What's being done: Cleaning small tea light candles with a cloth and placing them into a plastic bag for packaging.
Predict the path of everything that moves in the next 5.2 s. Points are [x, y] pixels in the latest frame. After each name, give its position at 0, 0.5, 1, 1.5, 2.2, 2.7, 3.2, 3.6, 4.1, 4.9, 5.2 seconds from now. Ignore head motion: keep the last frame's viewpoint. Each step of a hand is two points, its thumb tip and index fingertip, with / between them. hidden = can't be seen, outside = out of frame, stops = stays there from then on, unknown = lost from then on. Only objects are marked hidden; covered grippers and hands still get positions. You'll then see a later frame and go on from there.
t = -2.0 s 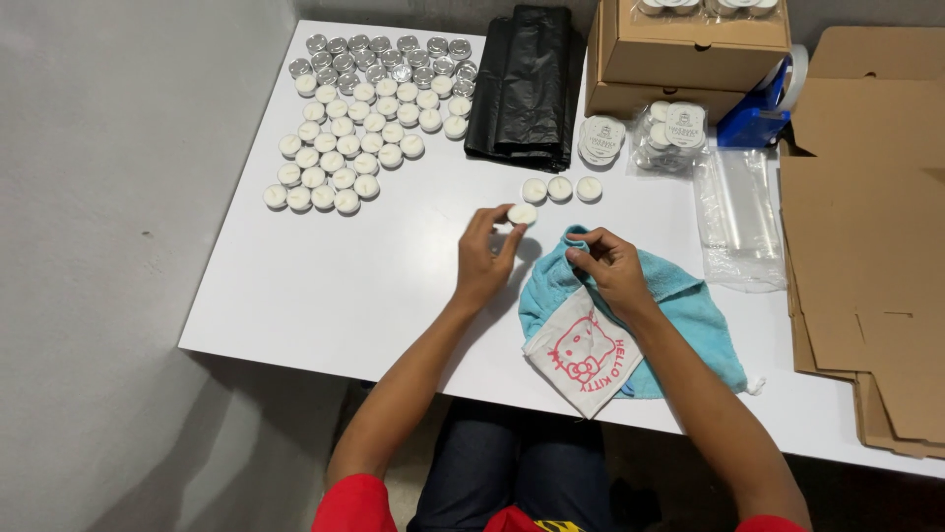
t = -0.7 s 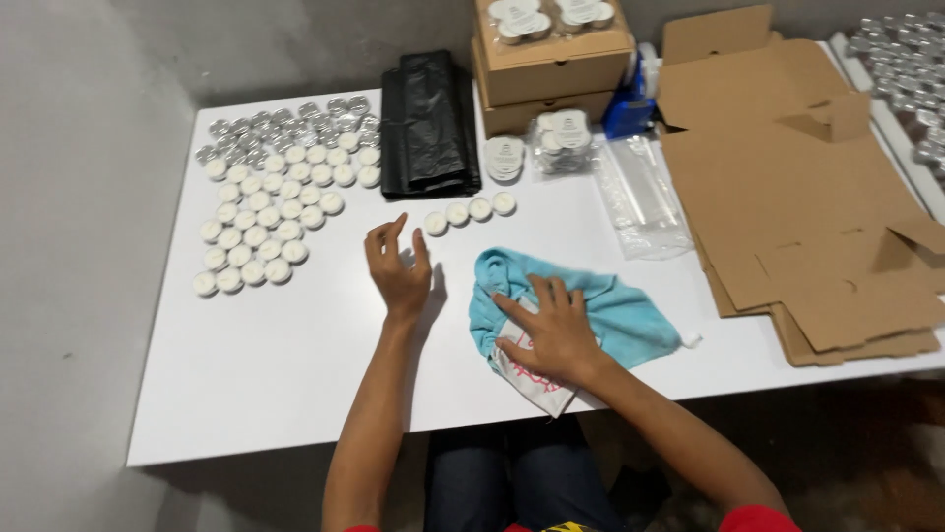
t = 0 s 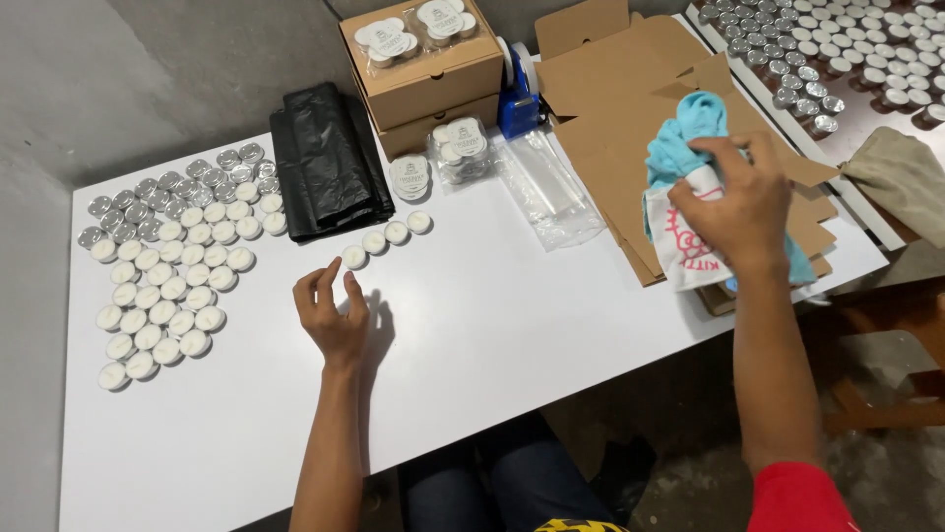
turquoise Hello Kitty cloth: [700, 204] [700, 226] [690, 229] stops
small clear plastic bag: hidden hidden hidden hidden [546, 178] [549, 179] [554, 185] [609, 246] [580, 290] [400, 303] [403, 299]
left hand: [342, 274]/[336, 259] [382, 272]/[377, 258] [527, 225]/[520, 201] [549, 200]/[550, 184] [549, 200]/[550, 185] [551, 199]/[548, 184] [548, 197]/[546, 184] [545, 197]/[543, 182] [480, 256]/[493, 234] [358, 298]/[369, 285] [360, 292]/[368, 287]
right hand: [685, 181]/[693, 145] [633, 223]/[639, 205] [573, 215]/[564, 204] [567, 205]/[569, 208] [566, 211]/[566, 215] [575, 218]/[573, 218] [577, 229]/[579, 229] [645, 245]/[642, 249] [621, 224]/[617, 238] [422, 276]/[428, 268] [437, 258]/[439, 257]

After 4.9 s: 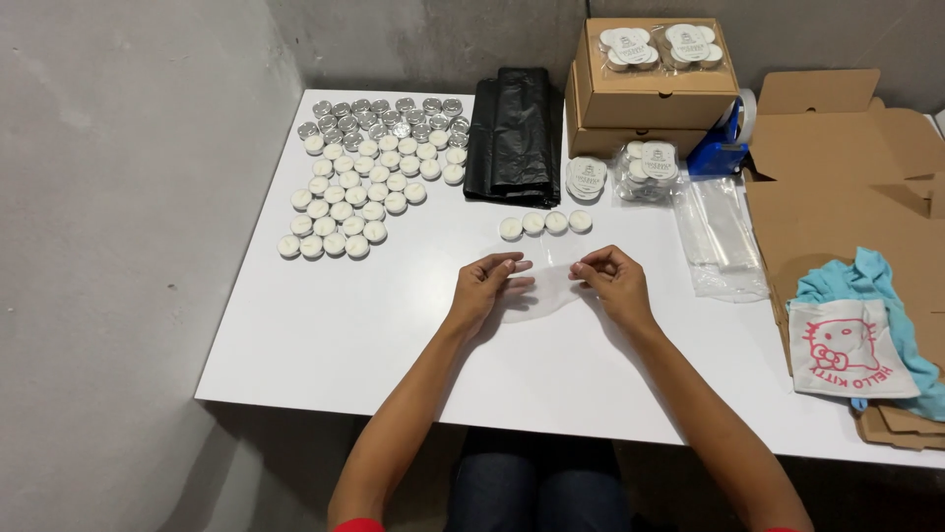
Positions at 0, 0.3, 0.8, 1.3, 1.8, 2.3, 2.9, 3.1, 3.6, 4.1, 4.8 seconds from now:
white tea light candle: [557, 222] [557, 222] [557, 222] [557, 222] [557, 222] [557, 222] [557, 222] [557, 222] [557, 222] [557, 222] [583, 227]
white tea light candle: [580, 220] [580, 220] [580, 222] [587, 255] [562, 276] [548, 294] [535, 293] [535, 291] [537, 286] [506, 265] [510, 267]
small clear plastic bag: [540, 284] [545, 281] [540, 284] [544, 282] [553, 283] [558, 285] [562, 290] [561, 288] [565, 280] [540, 261] [541, 258]
left hand: [514, 263]/[525, 255] [516, 259]/[521, 257] [514, 258]/[521, 257] [519, 259]/[527, 258] [520, 267]/[540, 258] [517, 265]/[539, 255] [522, 270]/[541, 260] [527, 272]/[545, 262] [535, 282]/[541, 256] [496, 252]/[506, 234] [493, 246]/[514, 236]
right hand: [574, 268]/[580, 263] [596, 257]/[596, 257] [580, 235]/[592, 221] [590, 272]/[591, 242] [576, 289]/[568, 255] [581, 285]/[562, 281] [582, 291]/[559, 297] [579, 285]/[553, 286] [592, 269]/[565, 273] [570, 249]/[581, 228] [580, 244]/[586, 216]

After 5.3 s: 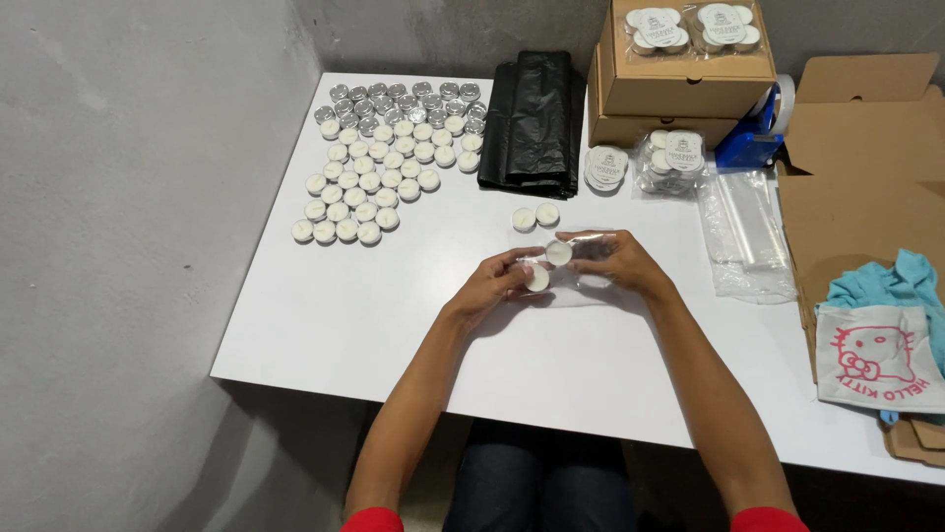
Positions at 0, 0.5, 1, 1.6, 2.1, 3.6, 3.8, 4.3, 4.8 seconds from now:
white tea light candle: [524, 219] [524, 219] [524, 219] [524, 219] [524, 219] [524, 219] [524, 219] [563, 193] [567, 220]
white tea light candle: [548, 214] [548, 214] [548, 214] [548, 214] [593, 198] [536, 249] stops
white tea light candle: [558, 253] [544, 250] [530, 248] [496, 228] [498, 229] stops
white tea light candle: [536, 278] [535, 274] [528, 275] [504, 253] [506, 254] stops
small clear plastic bag: [565, 267] [564, 266] [563, 269] [532, 235] [539, 237] stops
left hand: [535, 271]/[545, 248] [534, 269]/[544, 248] [528, 262]/[540, 248] [491, 231]/[505, 224] [487, 229]/[505, 226] [501, 238]/[512, 226] [499, 238]/[510, 228] [492, 230]/[507, 221] [497, 236]/[513, 226]
right hand: [568, 270]/[561, 237] [558, 263]/[557, 254] [573, 251]/[568, 261] [552, 232]/[566, 215] [594, 218]/[597, 186] [586, 209]/[579, 199] [552, 228]/[558, 223] [565, 208]/[571, 187] [580, 237]/[575, 207]

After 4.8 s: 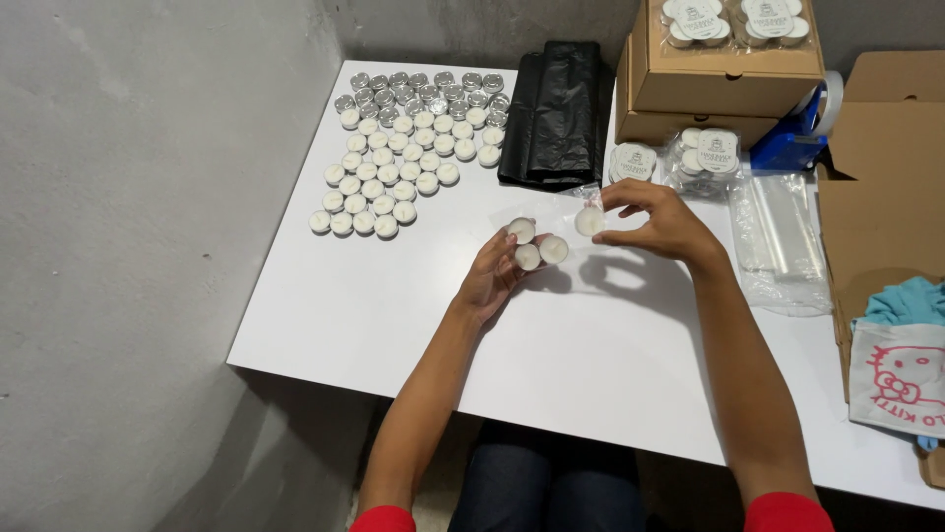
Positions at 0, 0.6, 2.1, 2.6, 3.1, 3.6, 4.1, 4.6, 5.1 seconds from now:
white tea light candle: [589, 220] [565, 223] [558, 248] [591, 243] [587, 251] [581, 249] [575, 249] stops
white tea light candle: [554, 250] [560, 253] [585, 254] [617, 246] [614, 253] [611, 250] stops
white tea light candle: [521, 231] [530, 234] [544, 269] [585, 264] [581, 274] [578, 272] stops
white tea light candle: [527, 257] [533, 260] [568, 275] [613, 267] [610, 276] [607, 275] stops
small clear plastic bag: [561, 241] [565, 247] [570, 244] [602, 244] [599, 251] [598, 247] stops
round white printed label: [632, 163] [632, 163] [632, 163] [632, 163] [632, 163] [632, 163] [636, 150] [640, 152] [651, 134]
left hand: [515, 234]/[532, 223] [529, 241]/[541, 226] [531, 242]/[548, 237] [572, 234]/[583, 227] [570, 234]/[579, 230] [562, 229]/[577, 221] stops
right hand: [601, 238]/[597, 206] [575, 244]/[569, 205] [603, 241]/[591, 231] [628, 227]/[625, 233] [631, 228]/[621, 234] [642, 169]/[658, 177] [651, 161]/[654, 159] [651, 162]/[661, 151] [666, 151]/[660, 149]

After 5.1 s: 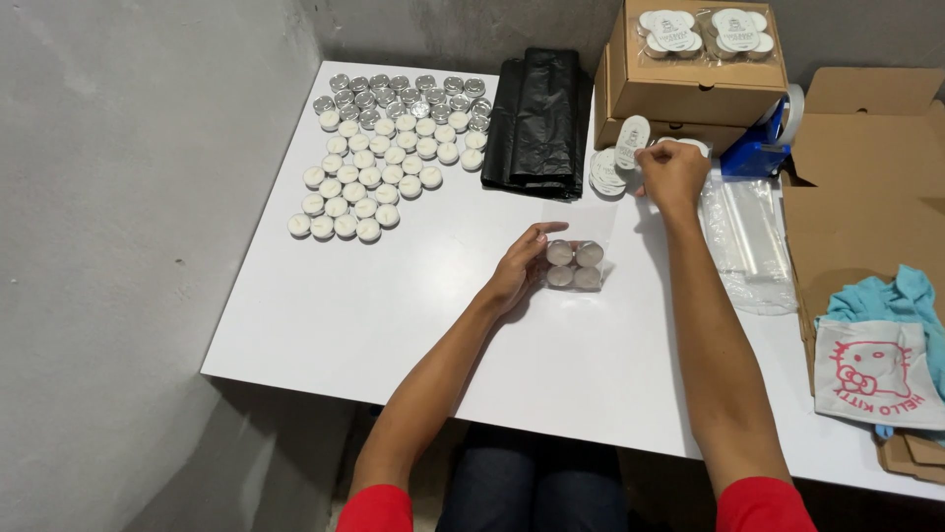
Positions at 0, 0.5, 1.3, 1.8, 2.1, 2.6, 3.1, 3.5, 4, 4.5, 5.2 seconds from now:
round white printed label: [632, 143] [619, 167] [582, 241] [573, 250] [572, 255] [574, 264] [571, 268] [573, 265] [584, 266] [584, 266] hidden
left hand: [545, 235]/[567, 222] [545, 236]/[573, 231] [548, 242]/[569, 238] [552, 237]/[578, 235] [551, 237]/[578, 231] [550, 242]/[577, 235] [547, 236]/[579, 231] [542, 237]/[572, 229] [546, 243]/[556, 242] [552, 245]/[555, 245] [550, 250]/[555, 252]
right hand: [645, 160]/[639, 157] [632, 188]/[633, 135] [591, 223]/[598, 219] [589, 227]/[581, 225] [588, 231]/[584, 231] [587, 250]/[577, 245] [578, 218]/[603, 235] [593, 247]/[590, 236] [599, 245]/[600, 234] [603, 244]/[601, 240] [615, 245]/[617, 253]

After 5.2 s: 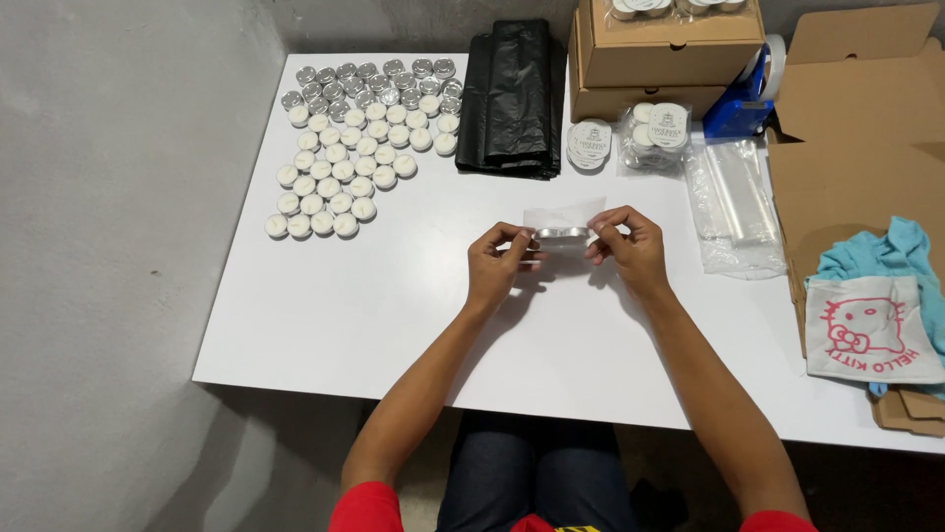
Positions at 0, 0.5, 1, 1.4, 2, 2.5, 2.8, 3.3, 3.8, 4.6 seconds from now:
small clear plastic bag: [561, 229] [564, 238] [559, 246] [559, 253] [555, 253] [554, 252] [551, 248] [537, 239] stops
round white printed label: hidden hidden hidden hidden [558, 253] [557, 251] [550, 245] [537, 236] stops
left hand: [529, 234]/[534, 235] [533, 242]/[534, 257] [526, 244]/[527, 256] [554, 263]/[544, 222] [541, 248]/[541, 238] [556, 253]/[550, 241] [545, 246]/[542, 237] [532, 239]/[531, 227] [527, 238]/[525, 227] [525, 236]/[522, 225]
right hand: [596, 223]/[599, 232] [601, 234]/[608, 241] [577, 252]/[583, 239] [577, 262]/[581, 247] [572, 257]/[573, 240] [568, 251]/[572, 236] [625, 198]/[629, 181] [757, 96]/[762, 98] [755, 88]/[761, 94] [752, 118]/[745, 122]

